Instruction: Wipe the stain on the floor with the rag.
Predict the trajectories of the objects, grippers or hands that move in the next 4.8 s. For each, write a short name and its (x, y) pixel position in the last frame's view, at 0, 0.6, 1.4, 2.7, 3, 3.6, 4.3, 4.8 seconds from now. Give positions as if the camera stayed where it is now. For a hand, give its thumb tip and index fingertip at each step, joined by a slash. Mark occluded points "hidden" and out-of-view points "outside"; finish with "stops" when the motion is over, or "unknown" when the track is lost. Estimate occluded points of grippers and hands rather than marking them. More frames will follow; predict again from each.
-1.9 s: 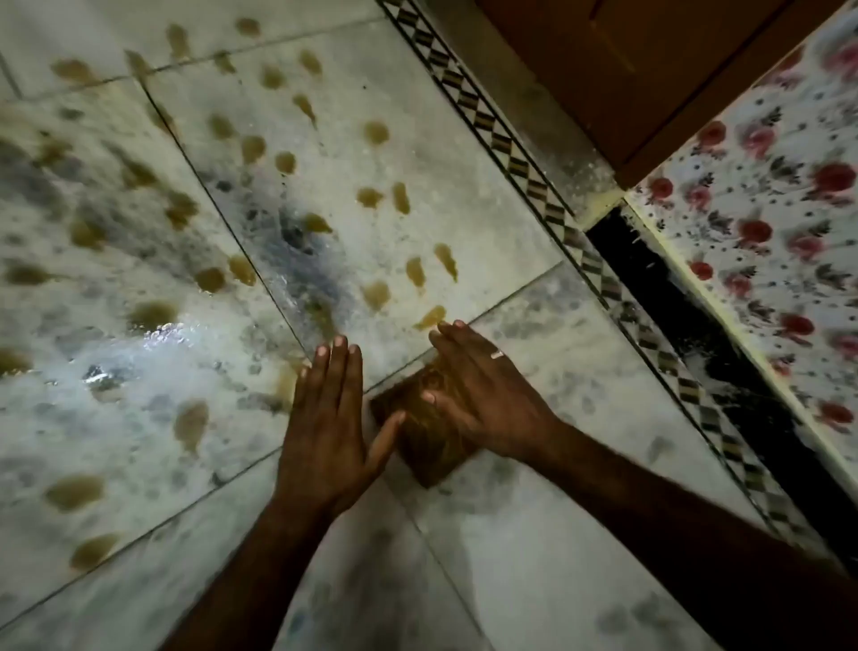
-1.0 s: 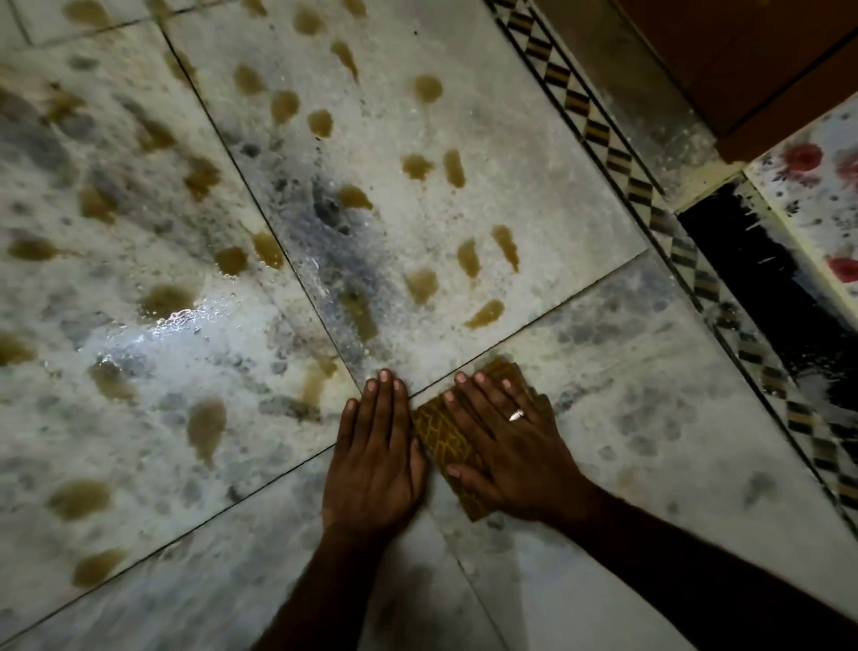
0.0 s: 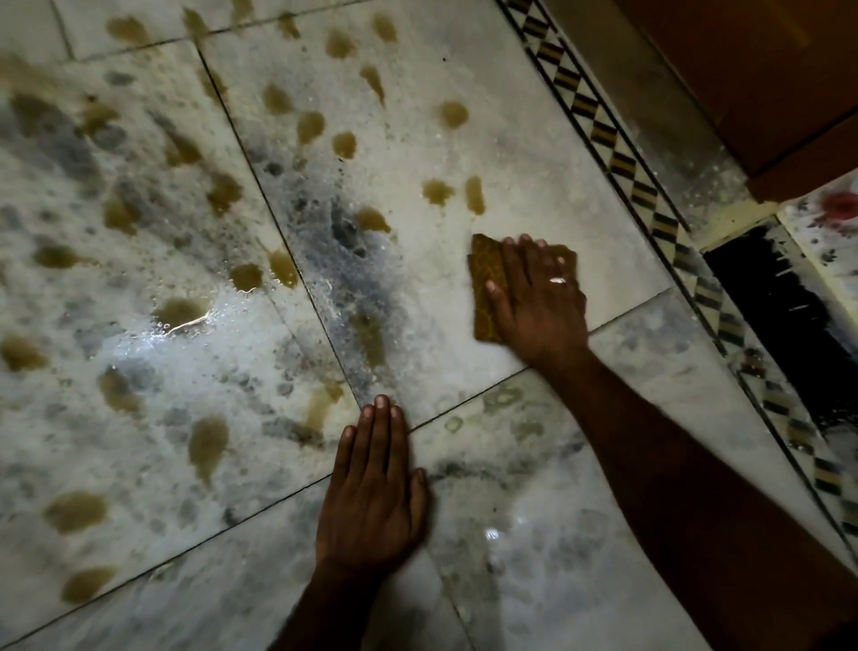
brown patterned rag: (523, 291) (432, 332) (348, 454) (323, 333) (311, 525) (190, 381) (97, 396) (379, 447)
left hand: (410, 469)/(387, 410) (410, 466)/(383, 408) (309, 536)/(269, 490) outside/(90, 638) (67, 627)/outside (65, 634)/outside (54, 644)/outside (55, 642)/outside
right hand: (498, 281)/(517, 246) (401, 330)/(409, 280) (312, 467)/(295, 413) (297, 334)/(299, 288) (283, 552)/(254, 494) (170, 385)/(168, 330) (77, 402)/(59, 355) (364, 421)/(393, 384)

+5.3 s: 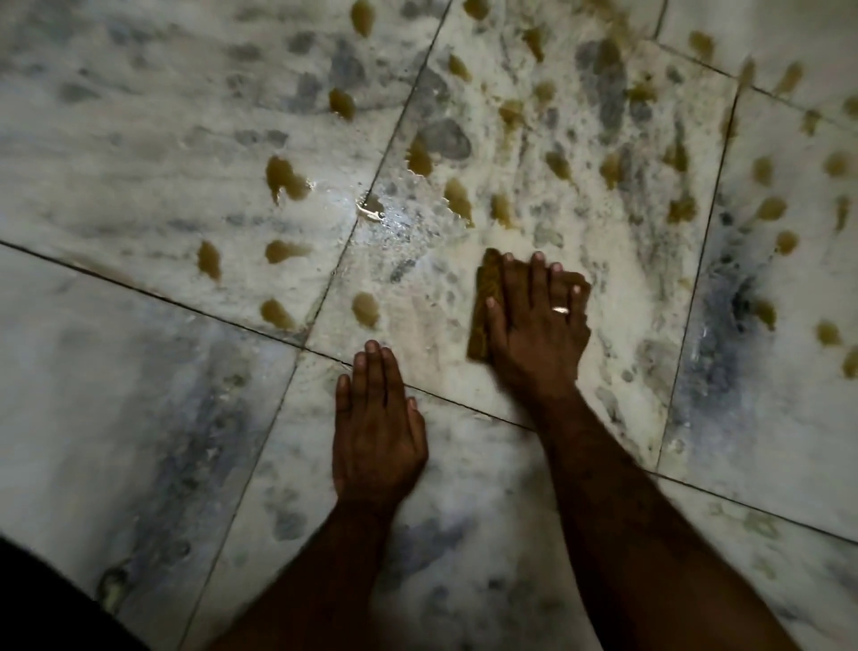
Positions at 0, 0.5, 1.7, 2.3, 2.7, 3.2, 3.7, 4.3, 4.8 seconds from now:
brown patterned rag: (528, 311) (480, 406) (332, 398) (387, 240) (209, 296) (336, 176) (258, 206) (371, 185) (314, 53)
left hand: (405, 399)/(376, 352) (405, 401)/(378, 354) (213, 365)/(166, 344) (192, 363)/(136, 349) (179, 370)/(136, 357) (196, 354)/(141, 336) (219, 285)/(175, 261) stops
right hand: (498, 303)/(518, 263) (441, 408)/(463, 360) (290, 416)/(281, 363) (357, 242)/(365, 196) (172, 334)/(142, 293) (299, 175)/(299, 131) (215, 219)/(195, 176) (340, 206)/(328, 155) (271, 50)/(267, 18)

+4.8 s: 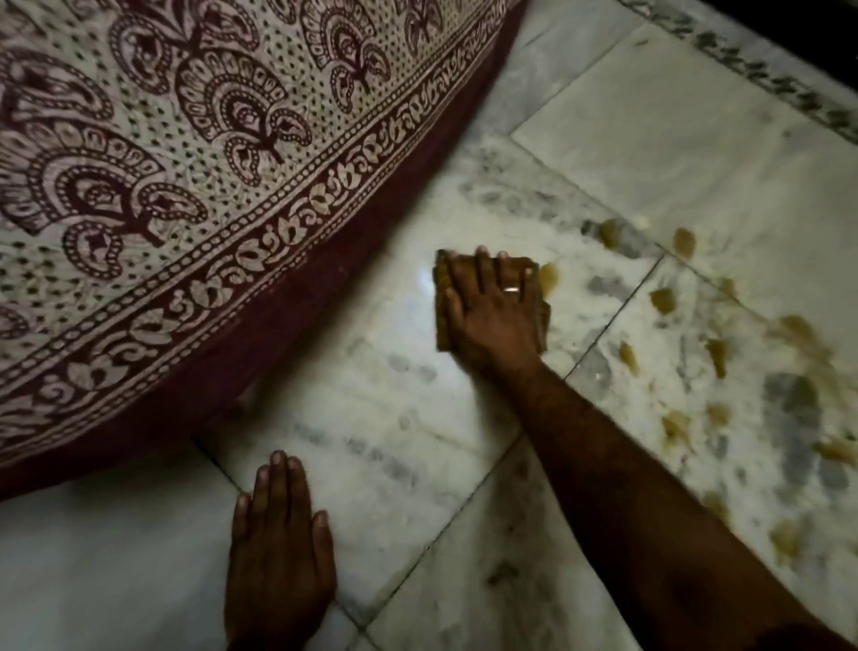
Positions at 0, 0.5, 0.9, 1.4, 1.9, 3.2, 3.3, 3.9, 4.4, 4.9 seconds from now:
brown patterned rag: (491, 303) (482, 533) (560, 425) (474, 572) (655, 590) (664, 647) outside outside outside outside
left hand: (312, 516)/(283, 469) (315, 514)/(282, 467) (314, 516)/(281, 466) (317, 511)/(284, 462) (430, 527)/(407, 464) (560, 597)/(558, 527) (597, 624)/(596, 552) outside/(654, 614) outside/(746, 650) outside
right hand: (454, 294)/(461, 260) (432, 539)/(437, 475) (524, 415)/(532, 369) (425, 587)/(422, 522) (615, 569)/(637, 514) (621, 627)/(635, 568) (692, 630)/(713, 578) outside outside outside

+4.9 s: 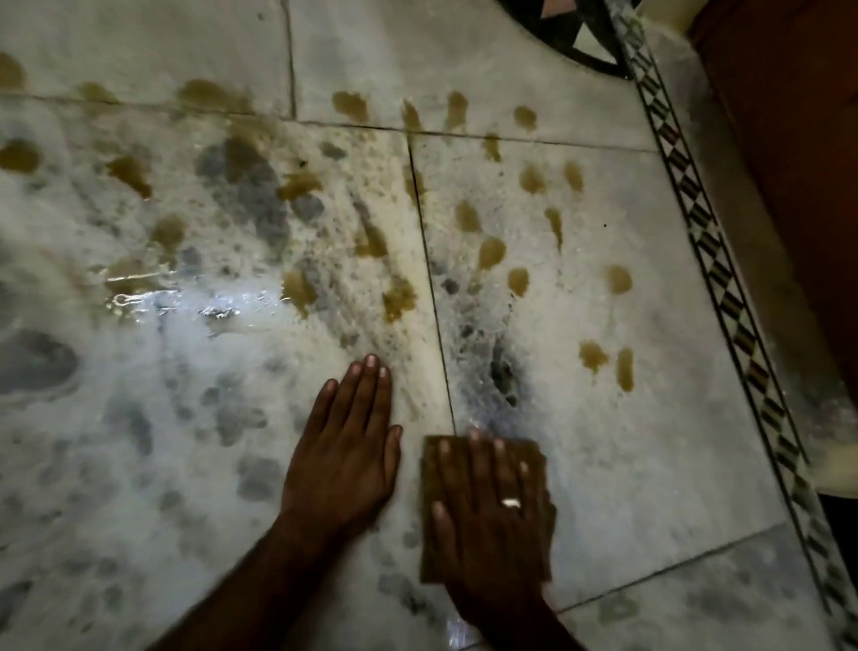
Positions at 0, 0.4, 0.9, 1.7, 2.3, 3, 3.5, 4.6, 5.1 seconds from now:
brown patterned rag: (487, 510) (542, 380) (590, 453) (609, 450) (590, 449) (567, 436) (686, 389) (645, 363) (639, 368)
left hand: (390, 421)/(375, 366) (457, 407)/(449, 355) (472, 399)/(463, 347) stops
right hand: (446, 502)/(456, 444) (515, 367)/(522, 325) (566, 433)/(591, 397) (634, 420)/(626, 375) (557, 469)/(566, 422) (531, 462)/(529, 400) (645, 387)/(670, 344) (610, 358)/(626, 324) (598, 380)/(620, 347)

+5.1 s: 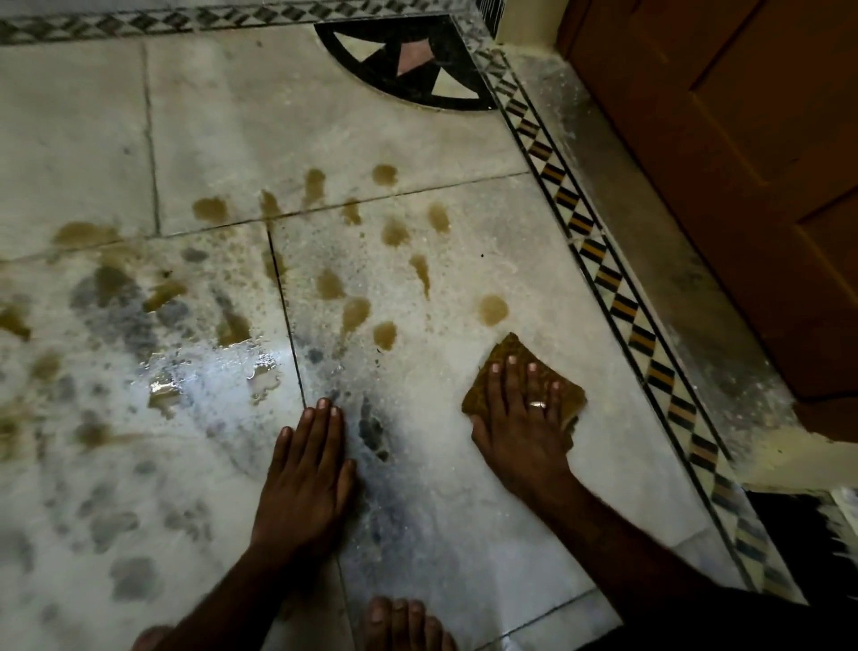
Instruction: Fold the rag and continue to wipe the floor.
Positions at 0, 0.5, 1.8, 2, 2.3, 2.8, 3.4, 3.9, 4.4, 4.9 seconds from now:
brown patterned rag: (523, 395) (434, 437) (427, 405) (435, 399) (449, 368) (470, 392) (452, 417) (448, 386) (473, 383) (481, 441)
left hand: (346, 463)/(333, 412) (366, 378)/(407, 387) (405, 371)/(450, 371) (378, 364)/(425, 360) (321, 341)/(386, 345) (431, 384)/(458, 364) (445, 371)/(456, 336) (421, 381)/(427, 345) (431, 387)/(427, 335) (445, 404)/(436, 404)
right hand: (479, 415)/(505, 375) (458, 372)/(412, 394) (437, 387)/(443, 351) (485, 358)/(463, 345) (543, 303)/(507, 311) (471, 299)/(433, 321) (503, 335)/(434, 384) (506, 371)/(482, 361) (514, 391)/(514, 359) (528, 393)/(526, 381)

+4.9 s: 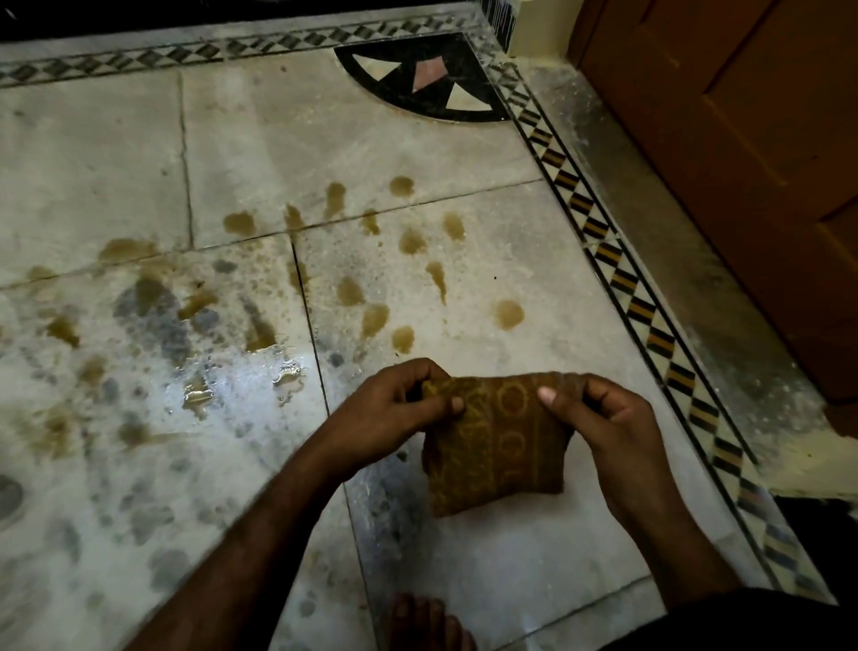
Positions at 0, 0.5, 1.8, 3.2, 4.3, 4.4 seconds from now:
brown patterned rag: (496, 439) (469, 415) (480, 440) (505, 342) (489, 408) (444, 401)
left hand: (461, 403)/(452, 403) (429, 429)/(421, 396) (425, 428)/(421, 410) (376, 434)/(359, 392) stops
right hand: (542, 392)/(540, 381) (437, 424)/(445, 385) (479, 406)/(486, 377) (482, 342)/(491, 305) (461, 400)/(480, 372) (405, 410)/(411, 367)

